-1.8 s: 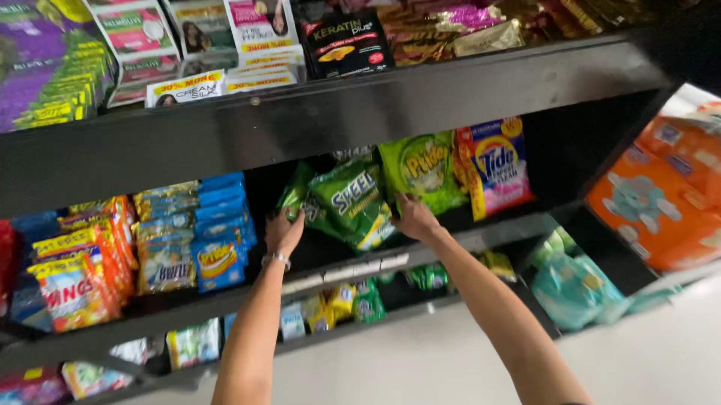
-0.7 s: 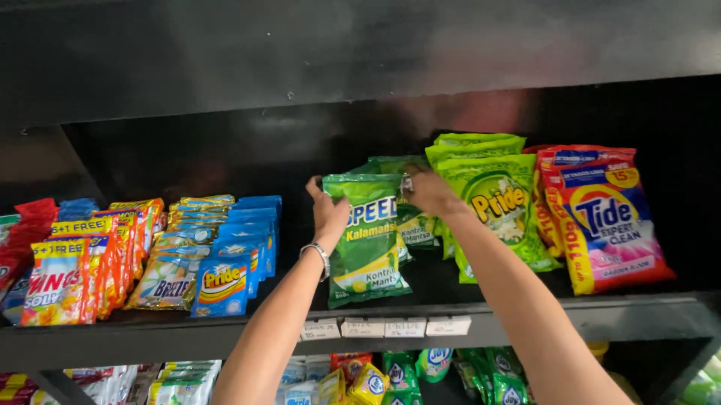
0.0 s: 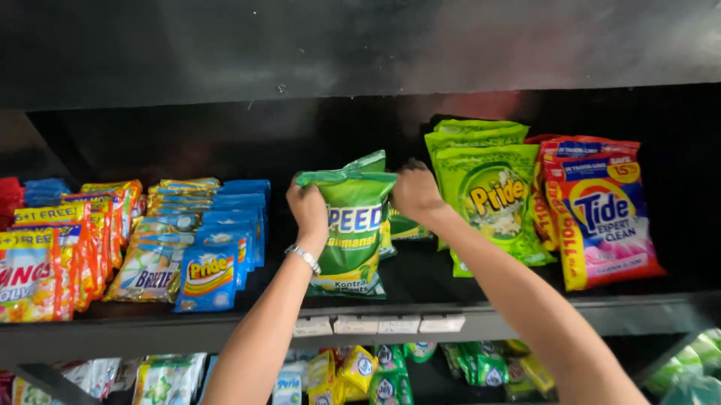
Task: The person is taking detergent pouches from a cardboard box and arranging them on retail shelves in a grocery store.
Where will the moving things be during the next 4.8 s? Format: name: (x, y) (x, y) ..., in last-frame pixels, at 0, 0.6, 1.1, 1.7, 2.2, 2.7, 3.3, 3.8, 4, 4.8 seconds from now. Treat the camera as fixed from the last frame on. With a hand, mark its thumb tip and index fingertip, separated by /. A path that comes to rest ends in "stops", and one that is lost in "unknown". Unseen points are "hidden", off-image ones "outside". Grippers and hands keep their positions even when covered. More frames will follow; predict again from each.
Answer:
bunch of dark green Speed pouches: (349, 230) (185, 208) hidden hidden hidden hidden hidden hidden hidden hidden
left hand: (314, 188)/(319, 177) (37, 50)/(101, 103) unknown
right hand: (395, 196)/(398, 189) (480, 241)/(501, 195) unknown

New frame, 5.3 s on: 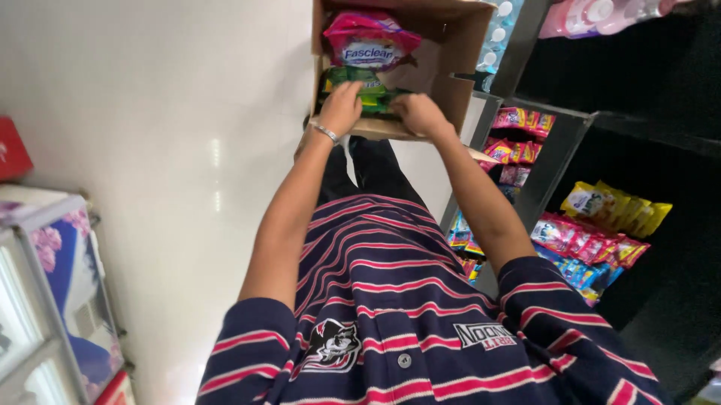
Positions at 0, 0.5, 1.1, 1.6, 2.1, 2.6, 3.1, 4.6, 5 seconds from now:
bunch of dark green Speed pouches: (358, 90) (287, 177) hidden hidden hidden hidden hidden hidden hidden
left hand: (355, 101)/(360, 87) (202, 232)/(175, 223) outside outside outside outside outside outside outside
right hand: (395, 108)/(391, 107) (206, 214)/(178, 192) outside outside outside outside outside outside outside

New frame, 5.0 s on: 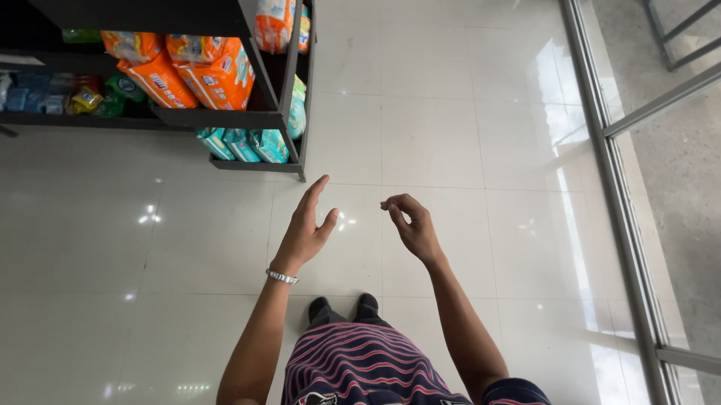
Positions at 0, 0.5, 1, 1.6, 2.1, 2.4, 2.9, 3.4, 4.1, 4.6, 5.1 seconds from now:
bunch of lime green Pride pouches: (81, 36) (81, 36) (81, 36) (81, 36) (81, 36) (81, 36) (81, 36) (81, 36) (88, 4) outside outside
left hand: (338, 210)/(326, 175) (327, 220)/(315, 185) (322, 227)/(310, 193) (251, 250)/(229, 216) (37, 326)/outside outside outside outside outside outside outside
right hand: (390, 205)/(385, 208) (383, 211)/(380, 217) (386, 215)/(384, 220) (311, 219)/(309, 219) (81, 288)/(63, 265) (7, 259)/outside outside outside outside outside outside

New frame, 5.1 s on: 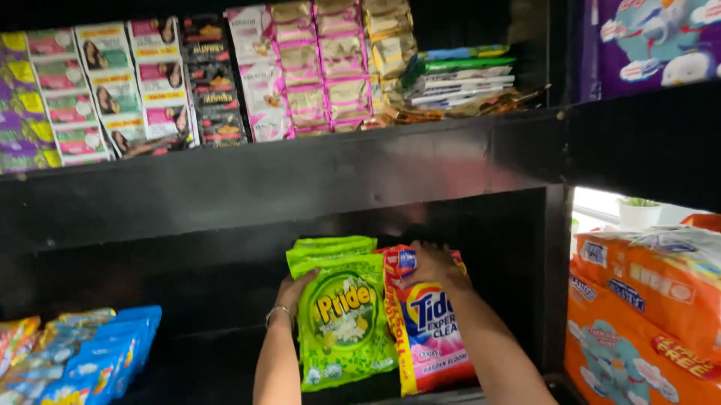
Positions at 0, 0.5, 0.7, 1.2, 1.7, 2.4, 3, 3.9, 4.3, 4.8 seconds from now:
bunch of lime green Pride pouches: (344, 313) (339, 319) (333, 332) (304, 346) hidden hidden hidden hidden hidden hidden
bunch of red Tide pouches: (430, 321) (430, 328) (432, 336) (447, 317) outside hidden hidden hidden hidden hidden
left hand: (315, 271)/(311, 266) (304, 269)/(306, 270) (295, 287)/(297, 296) (229, 284)/(233, 283) unknown
right hand: (405, 289)/(412, 244) (404, 291)/(411, 278) (404, 287)/(413, 284) (431, 291)/(415, 256) outside unknown

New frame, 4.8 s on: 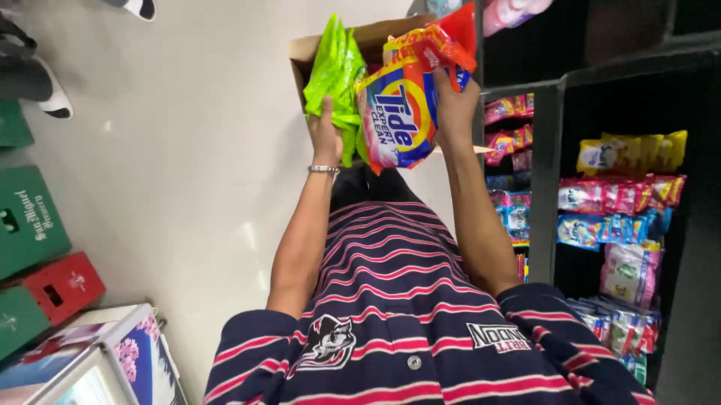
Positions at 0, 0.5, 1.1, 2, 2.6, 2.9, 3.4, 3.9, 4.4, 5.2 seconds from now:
bunch of lime green Pride pouches: (336, 84) (338, 91) (336, 98) (346, 96) stops
bunch of red Tide pouches: (411, 99) (397, 107) (392, 95) (405, 118) stops
single lime green Pride pouch: hidden hidden hidden (442, 181) (615, 270) (662, 327) (648, 305) (571, 253) (451, 175) (462, 169)
orange cleaning cloth: outside outside outside outside outside outside (639, 347) (669, 281) (543, 182) (468, 249)
left hand: (325, 99)/(326, 89) (351, 116)/(343, 108) (344, 95)/(337, 102) (431, 142)/(430, 143) (549, 286)/(576, 267) (603, 326)/(625, 313) (598, 293)/(610, 293) (522, 254)/(534, 243) (421, 185)/(444, 175) (410, 165)/(447, 173)
right hand: (438, 75)/(439, 71) (412, 81)/(421, 81) (403, 106)/(422, 79) (464, 223)/(454, 186) (657, 402)/(671, 397) outside (580, 361)/(637, 359) (568, 298)/(615, 269) (483, 223)/(518, 185) (498, 237)/(507, 217)

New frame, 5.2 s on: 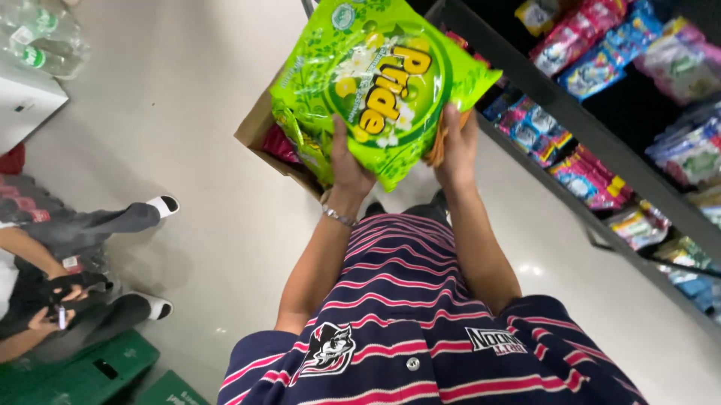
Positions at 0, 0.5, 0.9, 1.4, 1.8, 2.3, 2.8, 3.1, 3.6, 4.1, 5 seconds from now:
single lime green Pride pouch: (377, 88) (496, 120) (540, 178) (608, 160) (596, 174) (564, 153) (494, 124) (469, 148) (454, 140) (478, 126) (706, 172)
orange cleaning cloth: (442, 141) (535, 137) (578, 161) (674, 167) (668, 197) (630, 209) (535, 212) (491, 213) (511, 82) (473, 195) (689, 247)
left hand: (338, 119)/(374, 103) (438, 179)/(435, 168) (549, 126)/(541, 109) (658, 152)/(685, 141) (633, 131)/(651, 123) (572, 86)/(575, 79) (482, 134)/(464, 91) (455, 157)/(461, 122) (445, 121)/(458, 93) (470, 105)/(491, 74) outside
right hand: (452, 109)/(451, 92) (509, 108)/(530, 80) (536, 160)/(540, 137) (616, 158)/(636, 135) (621, 177)/(635, 154) (585, 190)/(599, 177) (491, 187)/(500, 181) (472, 212)/(477, 204) (486, 121)/(502, 74) (518, 127)/(502, 91) outside/(700, 151)

